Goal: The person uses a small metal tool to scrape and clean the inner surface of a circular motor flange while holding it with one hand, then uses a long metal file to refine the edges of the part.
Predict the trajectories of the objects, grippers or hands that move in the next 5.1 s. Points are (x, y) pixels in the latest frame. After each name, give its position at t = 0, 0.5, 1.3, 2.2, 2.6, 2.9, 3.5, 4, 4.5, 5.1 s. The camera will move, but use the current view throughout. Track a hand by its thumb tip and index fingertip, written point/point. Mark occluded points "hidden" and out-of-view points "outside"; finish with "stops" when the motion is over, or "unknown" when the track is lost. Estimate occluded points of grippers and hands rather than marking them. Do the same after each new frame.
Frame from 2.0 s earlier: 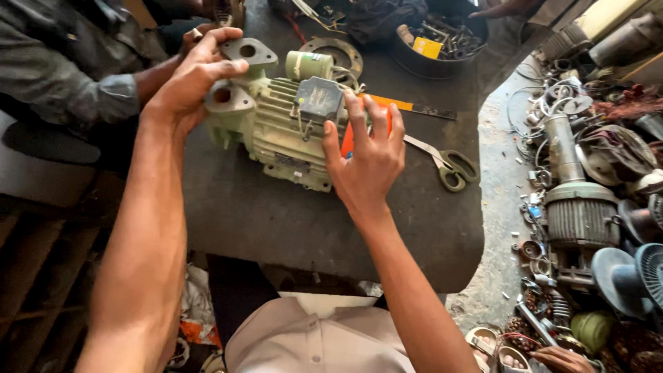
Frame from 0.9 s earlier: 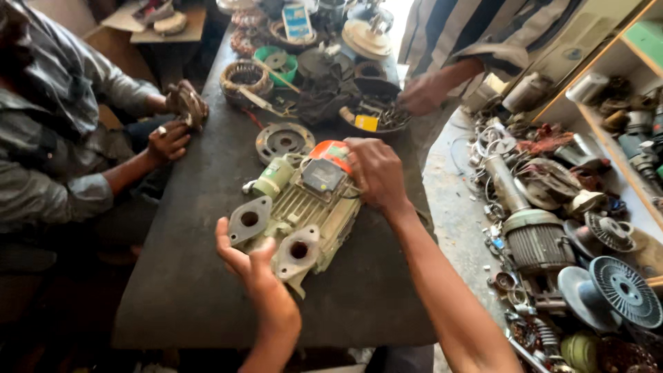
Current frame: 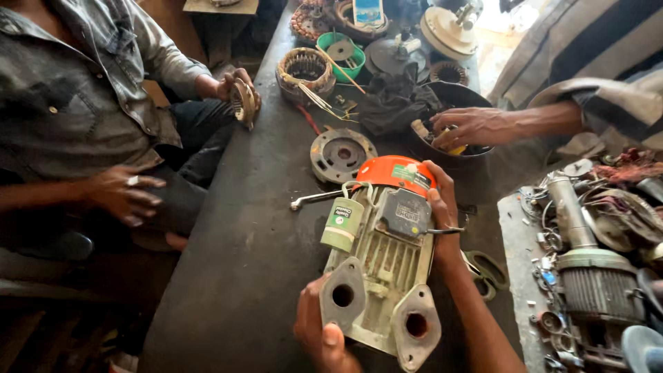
circular metal flange: (343, 155) (340, 146) hidden (253, 277) (247, 284) (243, 289) (271, 369) (265, 367) (260, 358) (250, 350)
yellow and black hacksaw blade: (453, 194) (453, 194) (453, 194) (487, 197) (505, 199) (647, 346) outside outside outside outside
left hand: (326, 324)/(335, 272) (317, 141)/(303, 136) (313, 178)/(298, 168) (241, 292)/(209, 274) (265, 326)/(205, 268) (258, 336)/(260, 241) outside/(254, 332) outside/(243, 331) outside/(252, 327) (301, 346)/(238, 319)
right hand: (435, 194)/(426, 165) (430, 277)/(435, 256) (360, 285)/(362, 264) (457, 220)/(462, 206) (544, 221)/(546, 211) (630, 291)/(636, 270) outside outside outside/(301, 359) outside/(297, 338)

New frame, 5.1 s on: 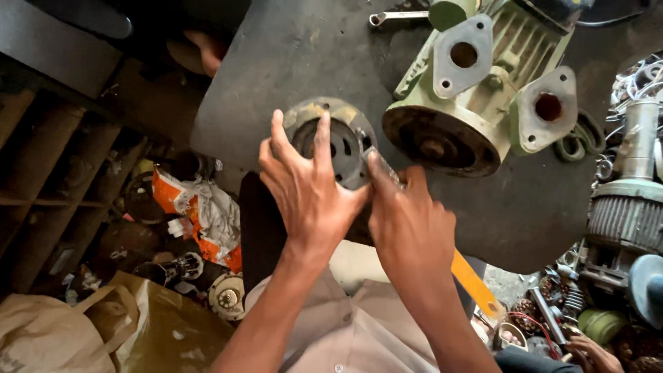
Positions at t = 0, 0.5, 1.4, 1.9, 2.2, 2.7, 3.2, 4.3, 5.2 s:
circular metal flange: (327, 146) (332, 159) (332, 162) (332, 162) (332, 162) (332, 162) (325, 158) (332, 149) (328, 152)
yellow and black hacksaw blade: (435, 238) (426, 241) (427, 236) (431, 236) (430, 235) (433, 226) (443, 216) (451, 225) (448, 205)
left hand: (371, 167)/(323, 109) (358, 193)/(315, 138) (166, 179)/(168, 159) (340, 132)/(340, 112) (307, 132)/(304, 125) (351, 218)/(297, 138) (357, 207)/(319, 113) (358, 209)/(329, 110) (360, 208)/(328, 112)
right hand: (383, 199)/(372, 155) (385, 202)/(379, 166) (402, 206)/(404, 179) (405, 208)/(405, 181) (405, 210)/(405, 183) (387, 190)/(382, 159) (378, 181)/(371, 150) (391, 183)/(379, 149) (386, 167)/(374, 136)

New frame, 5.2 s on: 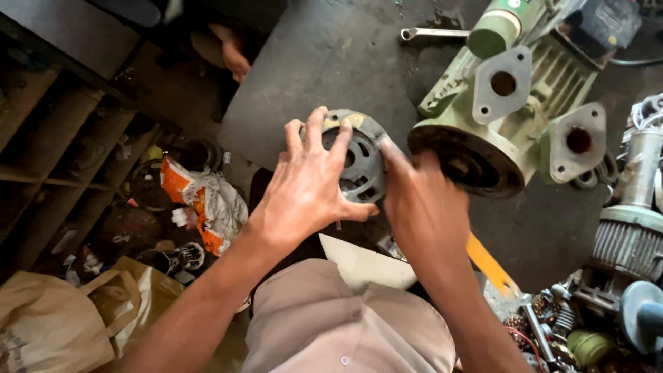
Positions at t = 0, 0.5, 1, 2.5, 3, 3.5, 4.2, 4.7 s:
yellow and black hacksaw blade: (449, 218) (445, 212) (449, 228) (428, 208) (439, 227) (437, 221) (443, 246) (467, 283)
left hand: (368, 215)/(343, 120) (366, 214)/(348, 117) (359, 216)/(348, 118) (363, 208)/(347, 116) (362, 209)/(347, 118) (359, 212)/(342, 116) (353, 215)/(340, 119) (333, 217)/(341, 104)
right hand: (395, 176)/(385, 146) (393, 178)/(385, 143) (402, 201)/(390, 156) (389, 178)/(381, 134) (394, 195)/(387, 148) (390, 186)/(383, 141) (403, 197)/(412, 169) (428, 231)/(444, 207)

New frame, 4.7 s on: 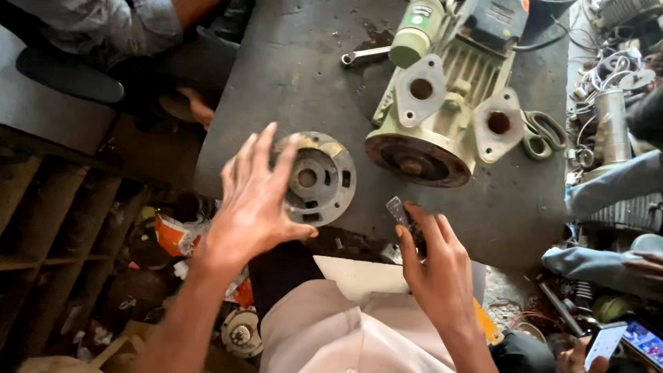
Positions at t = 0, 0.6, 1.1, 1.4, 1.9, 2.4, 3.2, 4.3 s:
circular metal flange: (309, 178) (288, 179) (353, 173) (308, 167) (301, 175) stops
yellow and black hacksaw blade: (445, 271) (454, 295) (463, 308) (460, 312) (425, 281) (412, 256) (410, 247) (410, 245)
left hand: (311, 238)/(294, 134) (278, 181)/(277, 171) (377, 219)/(389, 143) (331, 220)/(268, 127) (286, 226)/(227, 140) (340, 211)/(260, 144) (333, 215)/(287, 138) (328, 215)/(290, 150)
right hand: (400, 231)/(409, 206) (413, 262)/(421, 238) (418, 267)/(428, 243) (414, 268)/(421, 240) (382, 251)/(384, 224) (361, 215)/(355, 189) (360, 211)/(352, 180) (362, 212)/(352, 180)

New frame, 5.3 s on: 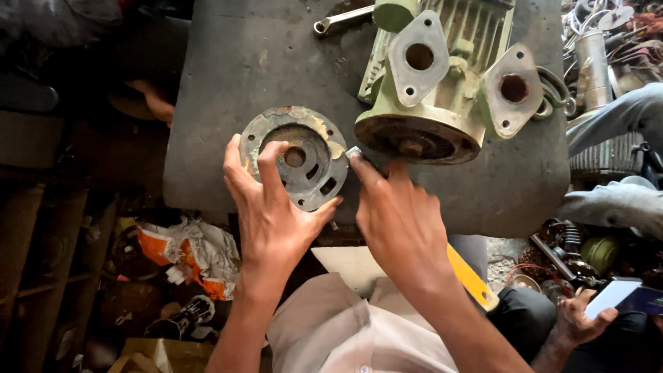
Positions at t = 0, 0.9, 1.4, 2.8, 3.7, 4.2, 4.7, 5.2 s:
yellow and black hacksaw blade: (422, 228) (428, 230) (425, 224) (406, 224) (412, 229) (428, 245) (428, 246) (422, 234)
left hand: (334, 204)/(279, 142) (336, 202)/(280, 143) (333, 202)/(282, 151) (339, 185)/(284, 160) (344, 197)/(284, 168) (344, 204)/(292, 164) stops
right hand: (367, 198)/(356, 159) (371, 201)/(360, 162) (370, 199)/(358, 158) (351, 198)/(338, 154) (352, 206)/(338, 158) (363, 216)/(347, 162) (367, 216)/(348, 166) (361, 211)/(347, 157)

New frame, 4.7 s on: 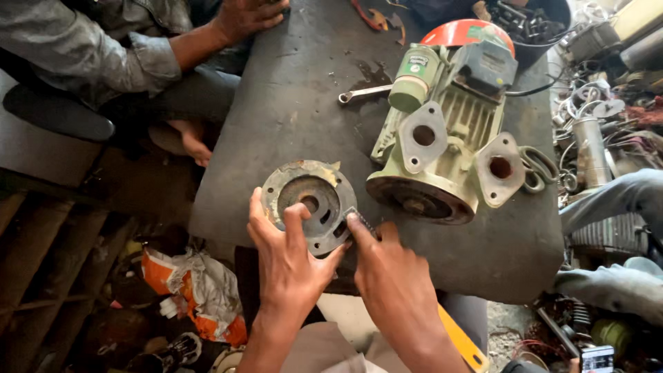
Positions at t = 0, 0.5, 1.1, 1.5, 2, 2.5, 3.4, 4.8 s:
circular metal flange: (308, 207) (308, 204) (308, 208) (308, 207) (310, 208) (307, 202) (348, 244) (484, 248)
yellow and black hacksaw blade: (417, 290) (412, 278) (390, 247) (394, 244) (391, 242) (449, 307) (453, 323) (554, 364)
left hand: (343, 245)/(302, 205) (340, 247)/(302, 208) (343, 245)/(303, 211) (342, 244)/(303, 214) (342, 249)/(303, 213) (308, 260)/(273, 183) (354, 297)/(350, 220) (489, 297)/(499, 228)
right hand: (364, 257)/(349, 211) (359, 252)/(349, 203) (342, 223)/(333, 181) (346, 226)/(337, 184) (343, 220)/(334, 177) (394, 252)/(394, 221) (409, 300)/(401, 271) (512, 296)/(519, 276)

